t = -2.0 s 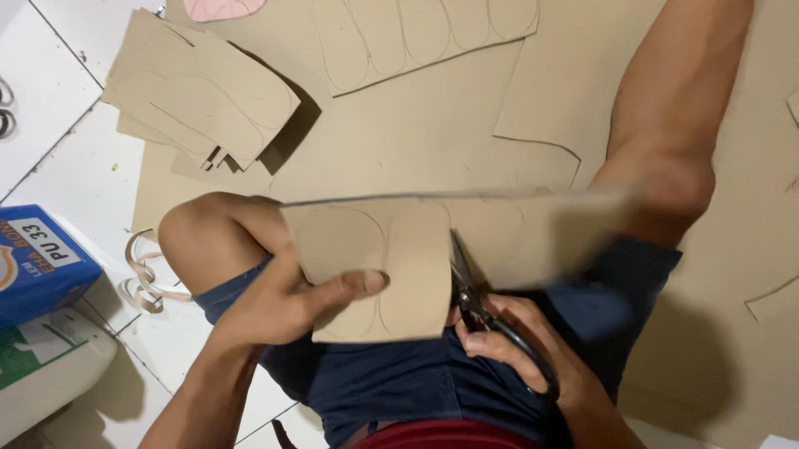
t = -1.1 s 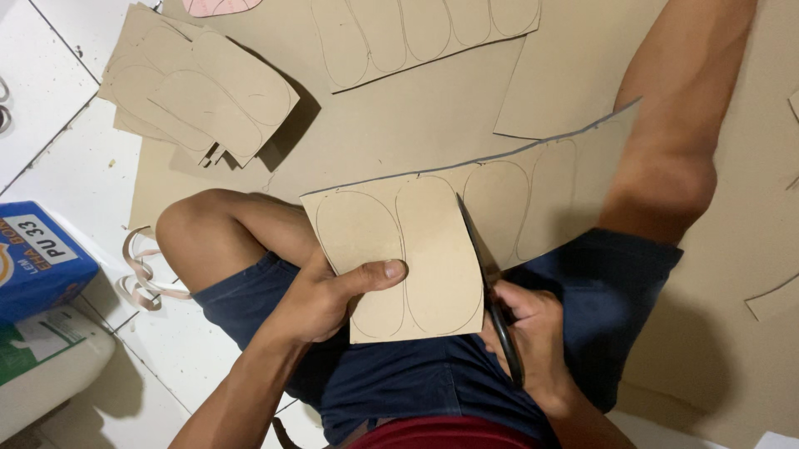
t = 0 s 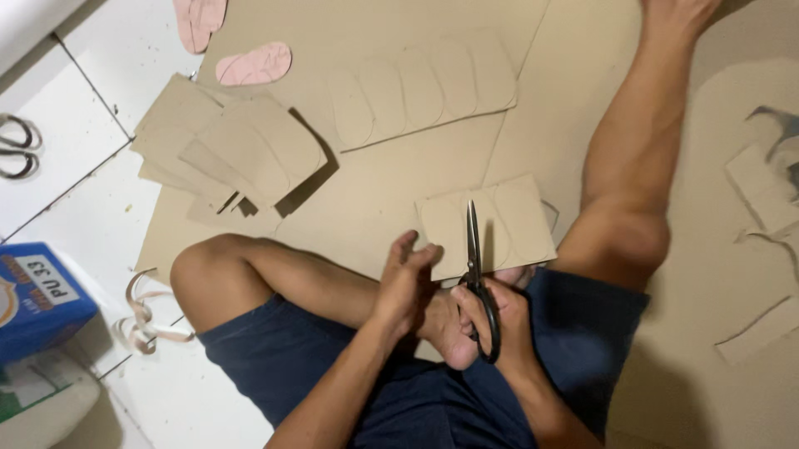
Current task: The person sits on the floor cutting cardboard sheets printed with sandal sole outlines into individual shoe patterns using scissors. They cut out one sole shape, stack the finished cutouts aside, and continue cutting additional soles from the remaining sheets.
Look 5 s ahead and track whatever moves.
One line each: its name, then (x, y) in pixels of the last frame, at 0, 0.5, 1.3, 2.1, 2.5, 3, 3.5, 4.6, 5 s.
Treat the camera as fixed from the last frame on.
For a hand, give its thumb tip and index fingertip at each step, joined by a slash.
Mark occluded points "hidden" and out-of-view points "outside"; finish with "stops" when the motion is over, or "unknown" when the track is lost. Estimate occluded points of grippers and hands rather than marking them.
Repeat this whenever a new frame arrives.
black scissors: (476, 281) (481, 268) (479, 297) (475, 318) (489, 281) (496, 313) (490, 339) stops
cardboard piece with sole outlines: (487, 228) (460, 205) (405, 198) (401, 216) (423, 190) (429, 203) (410, 230) (420, 264) (408, 284)
left hand: (430, 250)/(422, 233) (423, 236)/(431, 226) (369, 225)/(366, 184) (364, 261)/(368, 223) (380, 244)/(391, 207) (376, 243)/(374, 197) (372, 260)/(370, 219) (382, 293)/(378, 246) (385, 304)/(387, 272)
right hand: (459, 291)/(459, 303) (464, 262)/(462, 274) (480, 328)/(455, 299) (464, 335)/(449, 313) (479, 314)/(464, 290) (491, 345)/(465, 299) (475, 364)/(462, 319) (472, 382)/(470, 348) (472, 364)/(465, 345)

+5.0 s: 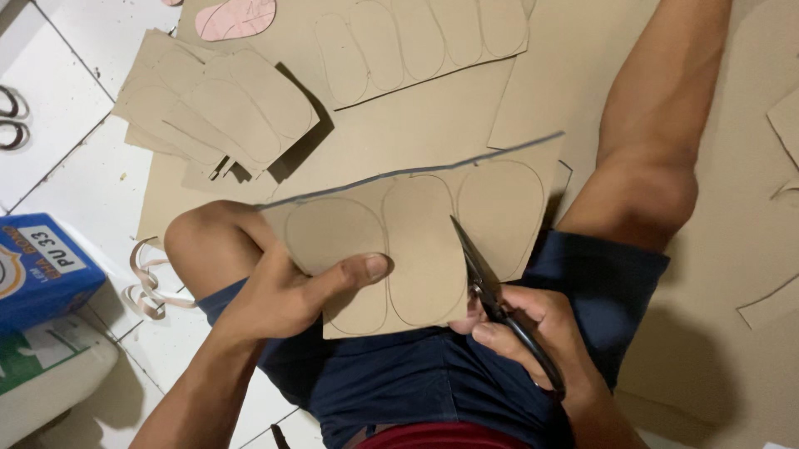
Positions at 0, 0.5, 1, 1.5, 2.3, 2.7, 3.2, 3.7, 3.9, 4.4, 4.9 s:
black scissors: (492, 299) (489, 303) (497, 303) (489, 254) (489, 231) (501, 225) (473, 164) (455, 187) (458, 189) (460, 188) (448, 195)
cardboard piece with sole outlines: (399, 243) (398, 259) (406, 274) (329, 185) (284, 109) stops
single-sole cardboard piece: hidden hidden hidden (454, 170) (468, 146) (439, 149) (424, 149) (408, 151) (409, 153) (410, 152) (417, 151)
left hand: (374, 265)/(378, 230) (388, 270)/(396, 240) (404, 279)/(413, 237) (301, 181)/(297, 163) (475, 167)/(468, 154) (426, 149)/(428, 158) (434, 181)/(449, 189) (419, 176)/(419, 182) (419, 178)/(424, 184) (424, 179)/(427, 184) (426, 181)/(425, 190)
right hand: (474, 328)/(467, 308) (463, 311)/(460, 292) (473, 307)/(468, 298) (474, 264)/(478, 281) (471, 240)/(475, 261) (484, 226)/(474, 243) (448, 176)/(448, 186) (433, 200)/(438, 210) (435, 202)/(440, 212) (436, 199)/(440, 206) (425, 205)/(435, 216)

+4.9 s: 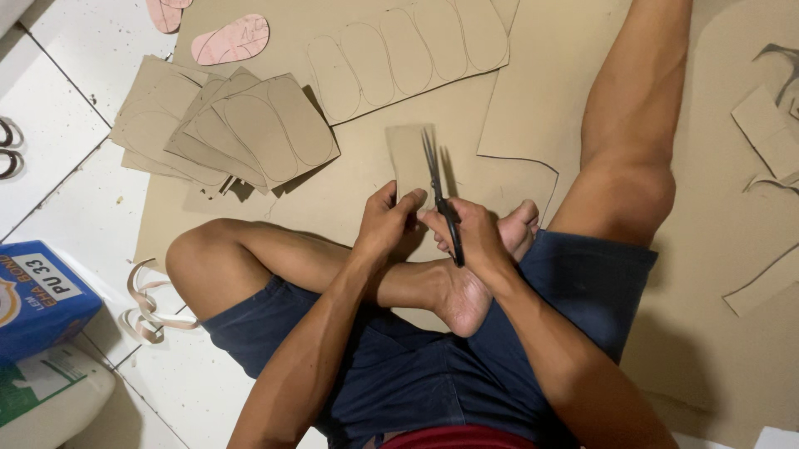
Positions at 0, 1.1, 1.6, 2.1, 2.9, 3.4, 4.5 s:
single-sole cardboard piece: (411, 162) (442, 163) stops
right hand: (420, 213)/(430, 224) (414, 223)/(433, 238) (413, 223)/(430, 237) (414, 224)/(433, 239) stops

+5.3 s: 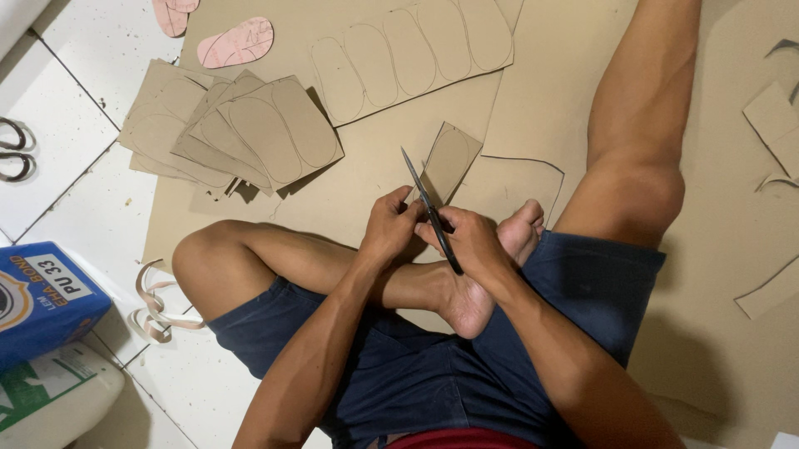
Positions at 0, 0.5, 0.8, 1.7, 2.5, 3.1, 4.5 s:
black scissors: (431, 212) (431, 212) (452, 202) (488, 196) (493, 279) (501, 292) (514, 321)
single-sole cardboard piece: (448, 165) (449, 164) (436, 156) (433, 186) (397, 171) (396, 177) (442, 256)
left hand: (421, 201)/(421, 209) (421, 200)/(423, 207) (423, 192)/(420, 203) (451, 224)/(463, 219) (443, 225)/(456, 243) (444, 238)/(446, 274) (441, 261)/(461, 280)
right hand: (420, 227)/(439, 242) (419, 226)/(439, 241) (431, 212)/(438, 217) (464, 211)/(462, 219) (490, 311)/(463, 266) (483, 331)/(473, 293) (470, 329)/(460, 291)

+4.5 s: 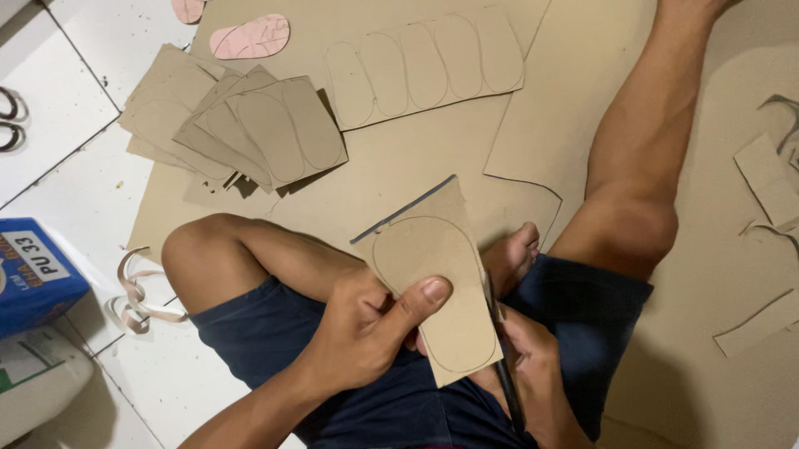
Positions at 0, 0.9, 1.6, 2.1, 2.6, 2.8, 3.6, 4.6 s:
black scissors: (501, 349) (503, 360) (508, 299) (505, 299) (501, 329) (501, 334) (498, 340) (488, 345)
single-sole cardboard piece: (437, 281) (444, 317) (465, 266) (458, 272) (452, 314) (449, 322) (437, 344) (385, 344)
left hand: (437, 287)/(453, 306) (430, 283)/(452, 285) (455, 247)/(477, 239) (456, 237)/(475, 223) (448, 282)/(469, 265) (445, 288)/(466, 270) (452, 303)/(467, 300) (415, 305)/(420, 310)
right hand: (457, 353)/(450, 314) (467, 348)/(463, 324) (490, 312)/(477, 293) (480, 312)/(474, 299) (475, 332)/(468, 298) (473, 344)/(462, 311) (473, 358)/(463, 323) (458, 370)/(461, 343)

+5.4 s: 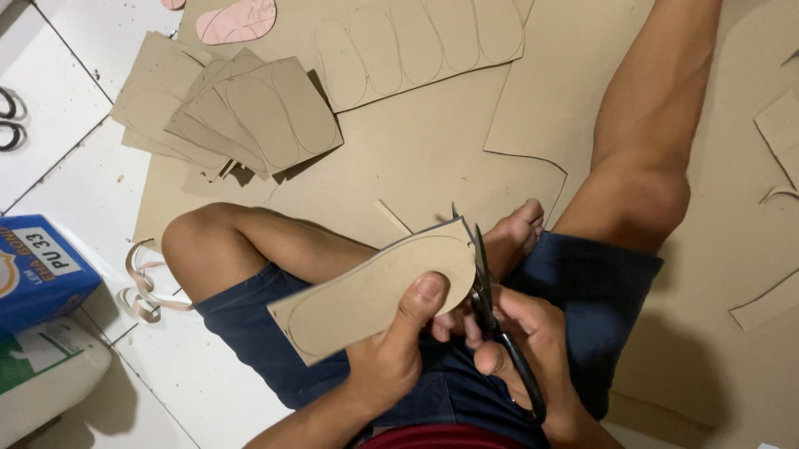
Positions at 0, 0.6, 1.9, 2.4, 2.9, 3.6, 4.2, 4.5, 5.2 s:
black scissors: (489, 318) (486, 317) (484, 333) (487, 338) (484, 336) (505, 350) (509, 332) (508, 328) (493, 335)
single-sole cardboard piece: (375, 293) (371, 284) (383, 247) (403, 260) (419, 280) (440, 297) (457, 330) (466, 342) (440, 357)
left hand: (429, 278)/(455, 282) (424, 283)/(435, 293) (383, 259)/(394, 268) (400, 271)/(415, 275) (416, 282)/(429, 292) (435, 292)/(456, 302) (439, 296)/(462, 282) (449, 305)/(470, 285) (442, 308)/(467, 301)
right hand: (484, 361)/(454, 306) (482, 363)/(455, 317) (475, 387)/(455, 330) (473, 386)/(473, 352) (455, 359)/(452, 329) (464, 351)/(471, 333) (474, 348)/(477, 326) (489, 330)/(480, 323) (468, 360)/(464, 339)

